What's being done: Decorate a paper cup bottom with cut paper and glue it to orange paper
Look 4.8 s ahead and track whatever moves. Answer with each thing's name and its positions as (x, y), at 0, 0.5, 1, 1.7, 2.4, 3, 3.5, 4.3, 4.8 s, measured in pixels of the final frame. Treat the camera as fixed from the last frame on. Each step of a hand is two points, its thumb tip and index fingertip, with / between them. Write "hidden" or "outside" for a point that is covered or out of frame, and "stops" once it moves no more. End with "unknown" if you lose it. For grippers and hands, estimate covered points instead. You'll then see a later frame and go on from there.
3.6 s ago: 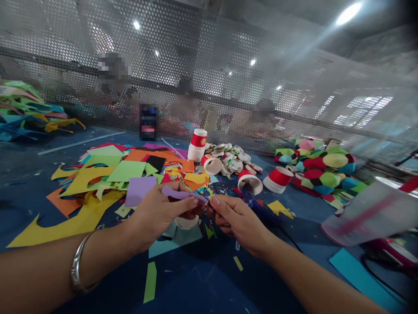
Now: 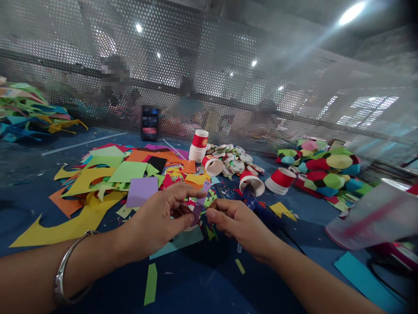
purple paper strip with rounded end: (203, 194) (205, 193) (197, 183) (184, 232) stops
purple paper strip with pointed end: hidden hidden (187, 209) (188, 262) stops
dark-handled scissors: (210, 209) (211, 210) (215, 209) (218, 206) (216, 210) (214, 211) (212, 213) stops
white paper cup bottom: (190, 226) (190, 226) (190, 226) (184, 217) (171, 195) stops
left hand: (197, 219)/(207, 196) (196, 220)/(208, 197) (191, 213)/(199, 190) (172, 218)/(182, 214) (158, 194)/(160, 191) (160, 197)/(164, 198) (161, 211)/(165, 201) (159, 203)/(161, 202) (156, 208)/(156, 201)
right hand: (204, 212)/(213, 223) (205, 213)/(216, 224) (211, 203)/(224, 217) (208, 207)/(221, 217) (207, 212)/(220, 218) (205, 215)/(221, 221) (206, 219)/(221, 223) stops

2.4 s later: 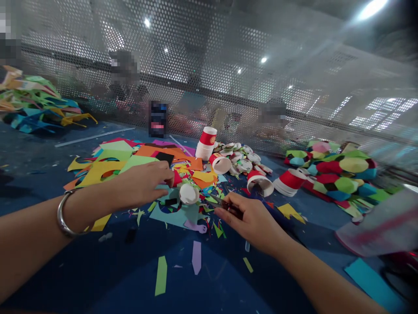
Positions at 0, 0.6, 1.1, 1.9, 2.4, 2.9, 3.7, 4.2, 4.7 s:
dark-handled scissors: (227, 208) (225, 209) (223, 211) (222, 211) (223, 212) (223, 213) (217, 220) (222, 236) (222, 236)
small green paper square: hidden hidden hidden hidden (168, 198) (163, 198) (183, 200) (191, 194) (192, 193)
left hand: (168, 189)/(169, 187) (170, 192)/(173, 193) (171, 206)/(175, 196) (169, 198)/(171, 197) (166, 203)/(166, 196) (171, 193)/(166, 195) (195, 191)/(188, 192) (194, 198)/(192, 187) (195, 193)/(190, 191)
right hand: (217, 209)/(230, 216) (215, 213)/(231, 219) (215, 216)/(230, 221) (215, 216)/(229, 220) (215, 216)/(229, 221) (215, 216)/(228, 220) (219, 220)/(221, 220) (270, 216)/(272, 208) (273, 215)/(271, 204)

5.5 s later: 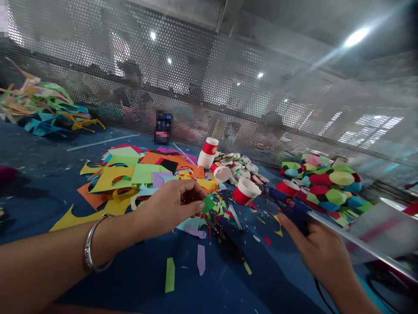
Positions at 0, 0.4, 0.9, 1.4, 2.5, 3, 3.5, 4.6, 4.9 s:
purple paper strip with rounded end: (195, 232) (195, 232) (195, 232) (195, 232) (195, 232) (195, 232) (195, 232) (207, 212) (207, 214)
small green paper square: (207, 205) (206, 204) (205, 206) (206, 206) (201, 191) (202, 195) (199, 197) (201, 208) (202, 208)
blue hot glue gun: (293, 208) (270, 226) (256, 230) (256, 229) (275, 205) (272, 230) hidden hidden hidden
red and white paper cup: (246, 192) (246, 192) (246, 192) (246, 192) (244, 193) (255, 207) (256, 203) stops
left hand: (206, 205)/(205, 203) (206, 208)/(206, 196) (204, 210)/(205, 199) (205, 210)/(205, 199) (202, 193)/(199, 185) (202, 197)/(200, 188) (200, 200)/(200, 189) (202, 217)/(209, 207) (205, 215)/(211, 210)
right hand: (279, 218)/(287, 231) (259, 238)/(252, 245) (253, 251)/(241, 235) (255, 251)/(242, 235) (279, 214)/(270, 211) (277, 240)/(271, 224) (215, 238)/(211, 230) (212, 214)/(216, 220) (212, 216)/(216, 223)

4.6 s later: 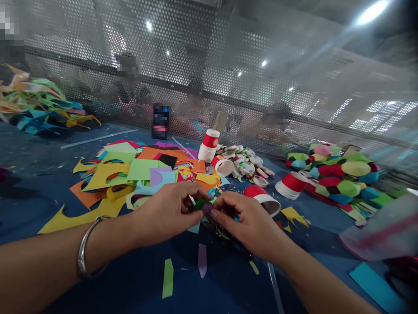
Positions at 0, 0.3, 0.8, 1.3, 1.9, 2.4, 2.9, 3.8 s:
purple paper strip with rounded end: (208, 209) (208, 211) (208, 212) (208, 209) (220, 205) (215, 204) (210, 204) (200, 186)
small green paper square: (201, 205) (201, 205) (203, 208) (202, 204) (213, 204) (207, 215) (198, 208) (200, 202)
left hand: (201, 215)/(210, 203) (205, 213)/(211, 207) (202, 216)/(210, 210) (202, 209)/(203, 205) (197, 212)/(214, 216) (203, 205)/(211, 196) (206, 212)/(207, 203) (203, 200)/(195, 197)
right hand: (213, 211)/(217, 218) (213, 214)/(217, 221) (213, 216)/(217, 222) (212, 211)/(214, 213) (220, 208)/(215, 199) (215, 215)/(216, 212) (220, 205)/(220, 201) (290, 244)/(279, 223)

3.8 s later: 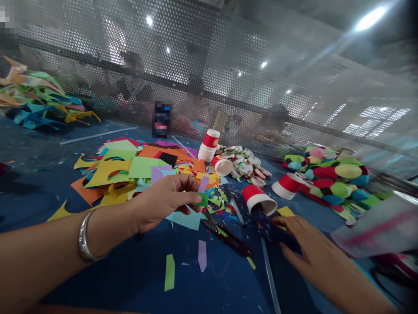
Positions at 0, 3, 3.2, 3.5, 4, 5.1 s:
purple paper strip with rounded end: (203, 185) (210, 196) (210, 195) (211, 200) (217, 207) (211, 193)
small green paper square: (202, 200) (212, 212) (211, 211) (211, 215) (213, 222) (209, 207)
blue hot glue gun: (273, 232) hidden hidden (270, 229) (260, 231) hidden
left hand: (205, 199)/(197, 195) (213, 217)/(206, 206) (212, 215)/(205, 205) (213, 220)/(207, 207) (212, 227)/(209, 213) (208, 211)/(207, 209)

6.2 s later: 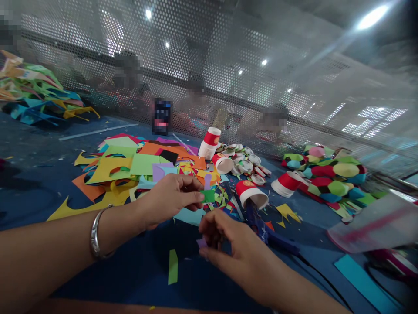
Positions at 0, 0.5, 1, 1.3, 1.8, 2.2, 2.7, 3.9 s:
purple paper strip with rounded end: (208, 182) (211, 189) (212, 194) (214, 196) (213, 194) (210, 185) (212, 182) (205, 186)
purple paper strip with pointed end: (202, 243) (210, 221) (212, 223) (213, 225) (214, 214) (214, 207) (217, 204) (216, 208)
small green paper square: (208, 196) (211, 204) (214, 209) (214, 211) (213, 208) (212, 200) (214, 197) (212, 200)
left hand: (209, 197)/(205, 195) (214, 206)/(209, 204) (213, 211)/(208, 209) (214, 214)/(208, 211) (215, 214)/(207, 210) (211, 204)/(207, 199) (200, 200)/(198, 185) (218, 206)/(201, 209)
right hand: (205, 251)/(203, 237) (209, 221)/(220, 204) (210, 220)/(216, 213) (210, 220)/(216, 220) (210, 219)/(217, 221) (215, 212)/(219, 215) stops

